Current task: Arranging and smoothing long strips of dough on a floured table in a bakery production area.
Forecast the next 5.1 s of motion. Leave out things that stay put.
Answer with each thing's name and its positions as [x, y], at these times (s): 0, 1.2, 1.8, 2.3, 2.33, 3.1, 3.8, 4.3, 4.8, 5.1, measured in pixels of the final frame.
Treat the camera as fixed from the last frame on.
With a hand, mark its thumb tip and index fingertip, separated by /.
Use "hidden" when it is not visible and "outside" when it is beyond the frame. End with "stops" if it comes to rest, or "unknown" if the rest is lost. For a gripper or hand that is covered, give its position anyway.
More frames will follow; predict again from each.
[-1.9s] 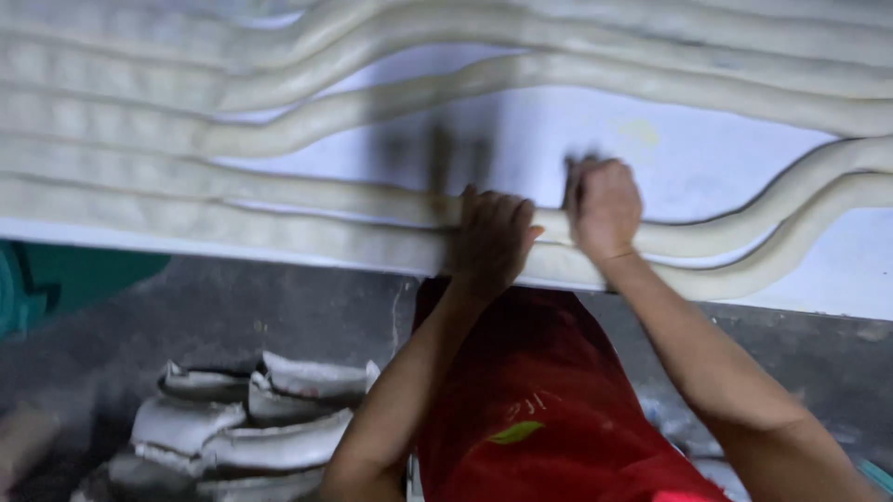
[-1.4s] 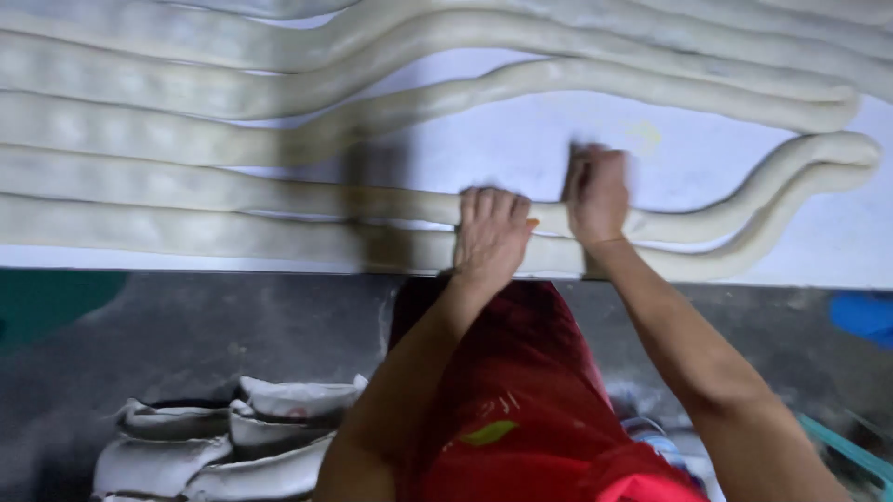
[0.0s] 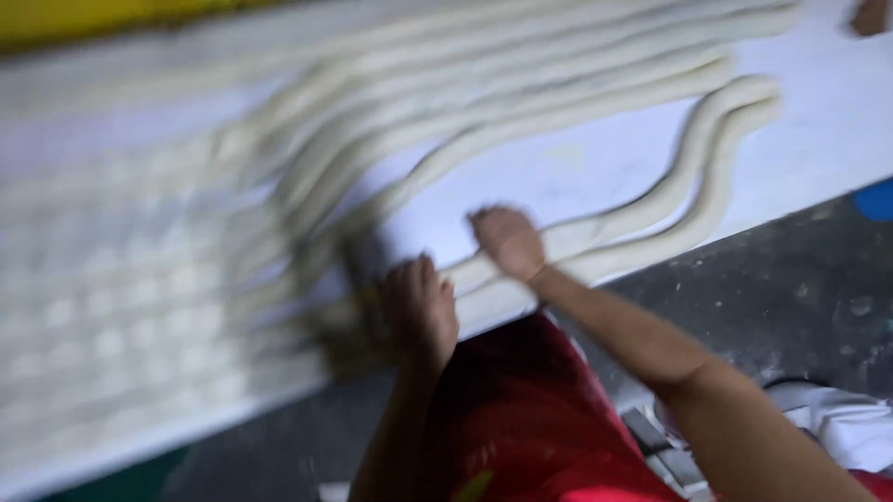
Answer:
long folded dough strip: [391, 307] [443, 285] [423, 292] [445, 276] [454, 278] [447, 286] [442, 291] [410, 292] stops
long folded dough strip: [370, 212] [370, 212] [370, 212] [370, 212] [370, 212] [370, 212] [370, 212] [383, 227] [368, 254] [361, 258]
left hand: [454, 290]/[436, 266] [413, 299]/[392, 279] [371, 321]/[354, 306] [307, 300]/[276, 277] [305, 286]/[271, 263] [384, 260]/[348, 221] [326, 281]/[272, 246] [250, 283]/[203, 261] [260, 314]/[219, 292] [276, 313]/[262, 292]
right hand: [473, 234]/[474, 230] [463, 238]/[451, 224] [394, 273]/[384, 271] [347, 279]/[345, 276] [344, 277]/[348, 274] [432, 256]/[434, 251] [434, 253]/[437, 248] [370, 245]/[357, 207] [358, 300]/[345, 253] [300, 314]/[282, 283]

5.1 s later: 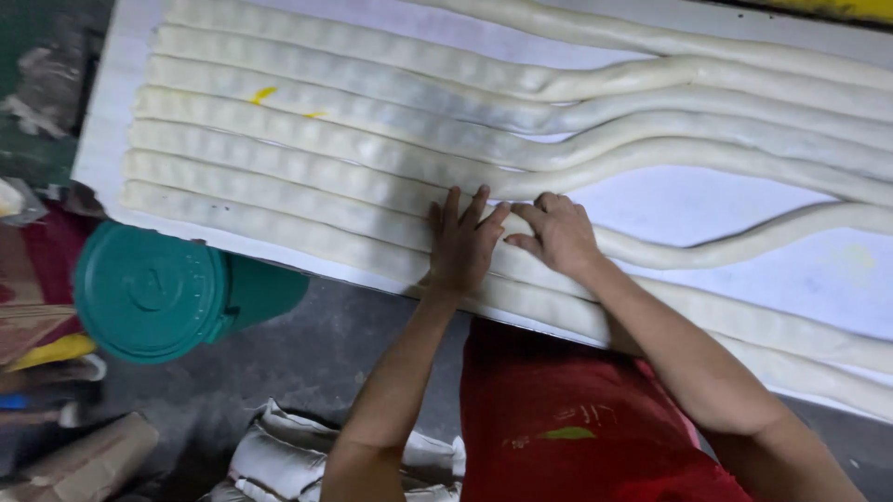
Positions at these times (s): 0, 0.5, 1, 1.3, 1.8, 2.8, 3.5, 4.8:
long folded dough strip: [544, 227] [557, 243] [589, 240] [608, 248] [539, 242] [546, 235] [585, 241] [600, 223]
left hand: [501, 224]/[507, 201] [524, 226]/[530, 202] [584, 246]/[594, 220] [616, 252]/[629, 226] [660, 266]/[669, 234] [706, 266]/[711, 244] [739, 286]/[743, 265] [758, 281]/[765, 295]
right hand: [514, 236]/[514, 204] [567, 259]/[571, 219] [624, 270]/[620, 236] [642, 272]/[644, 241] [735, 261]/[745, 214] [735, 293]/[735, 263] [824, 314]/[839, 288] unknown

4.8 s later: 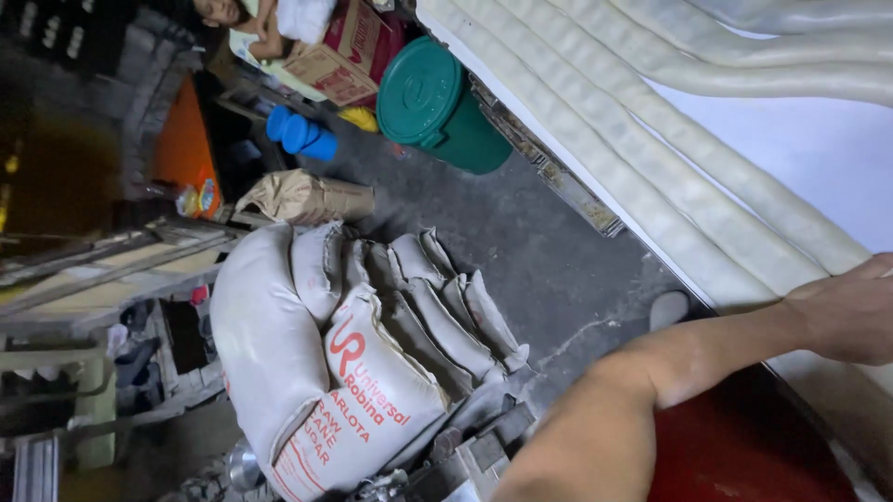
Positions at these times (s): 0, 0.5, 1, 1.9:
long folded dough strip: [767, 202] [795, 221] [821, 238] [702, 174]

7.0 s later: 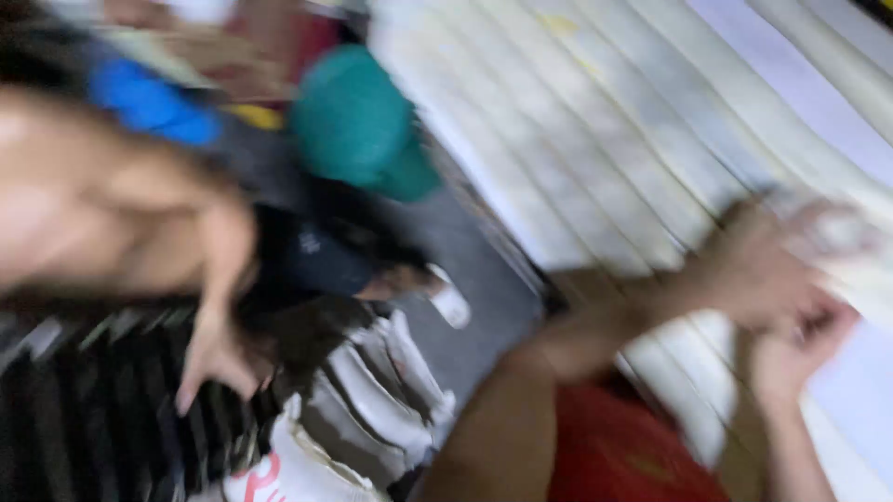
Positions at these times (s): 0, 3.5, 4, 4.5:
long folded dough strip: [767, 286] [794, 289] [769, 299] [754, 283]
left hand: [802, 289]/[807, 238] [817, 275]/[805, 245] [778, 293]/[779, 256] [722, 260]/[725, 213]

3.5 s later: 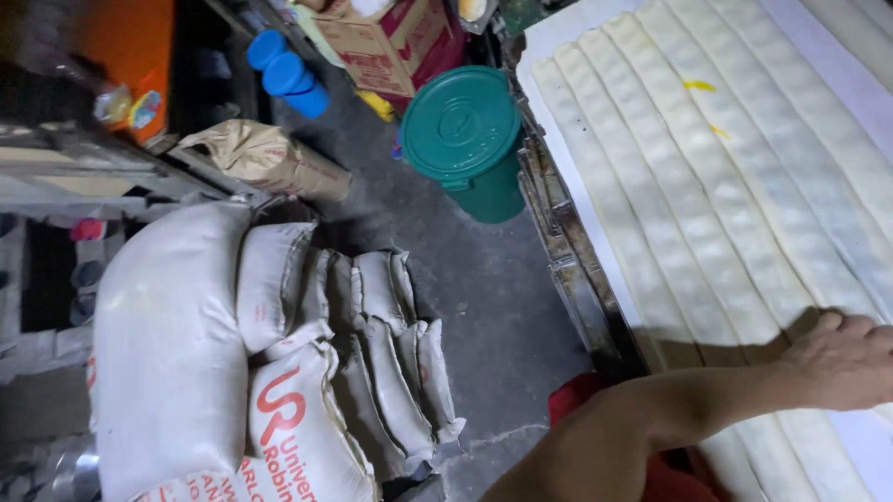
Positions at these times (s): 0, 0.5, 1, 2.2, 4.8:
long folded dough strip: [872, 397] [843, 397] [829, 378] [835, 397] outside
left hand: outside [854, 394]/[864, 357] [801, 342]/[815, 298] [820, 351]/[838, 336] outside

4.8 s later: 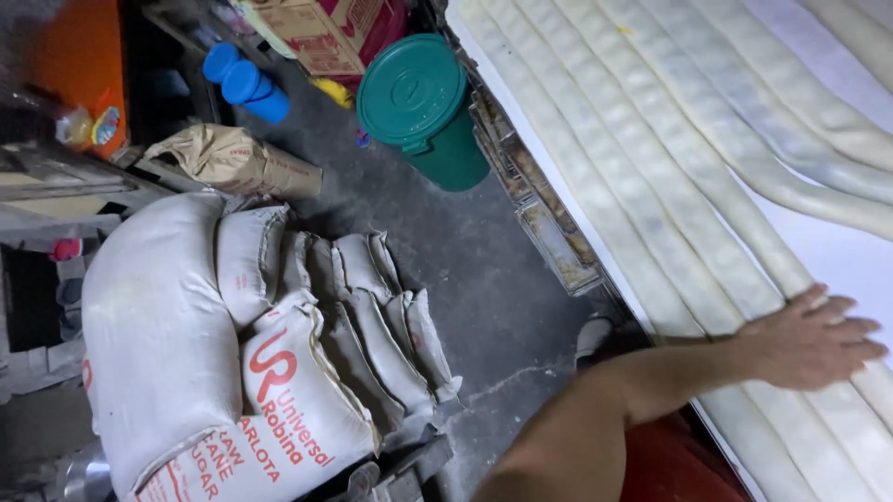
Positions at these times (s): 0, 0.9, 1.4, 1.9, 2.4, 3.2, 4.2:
long folded dough strip: [830, 342] [792, 280] [809, 301] [829, 326] [756, 263] [816, 329] [762, 276]
left hand: [853, 367]/[880, 345] [821, 377]/[810, 378] unknown

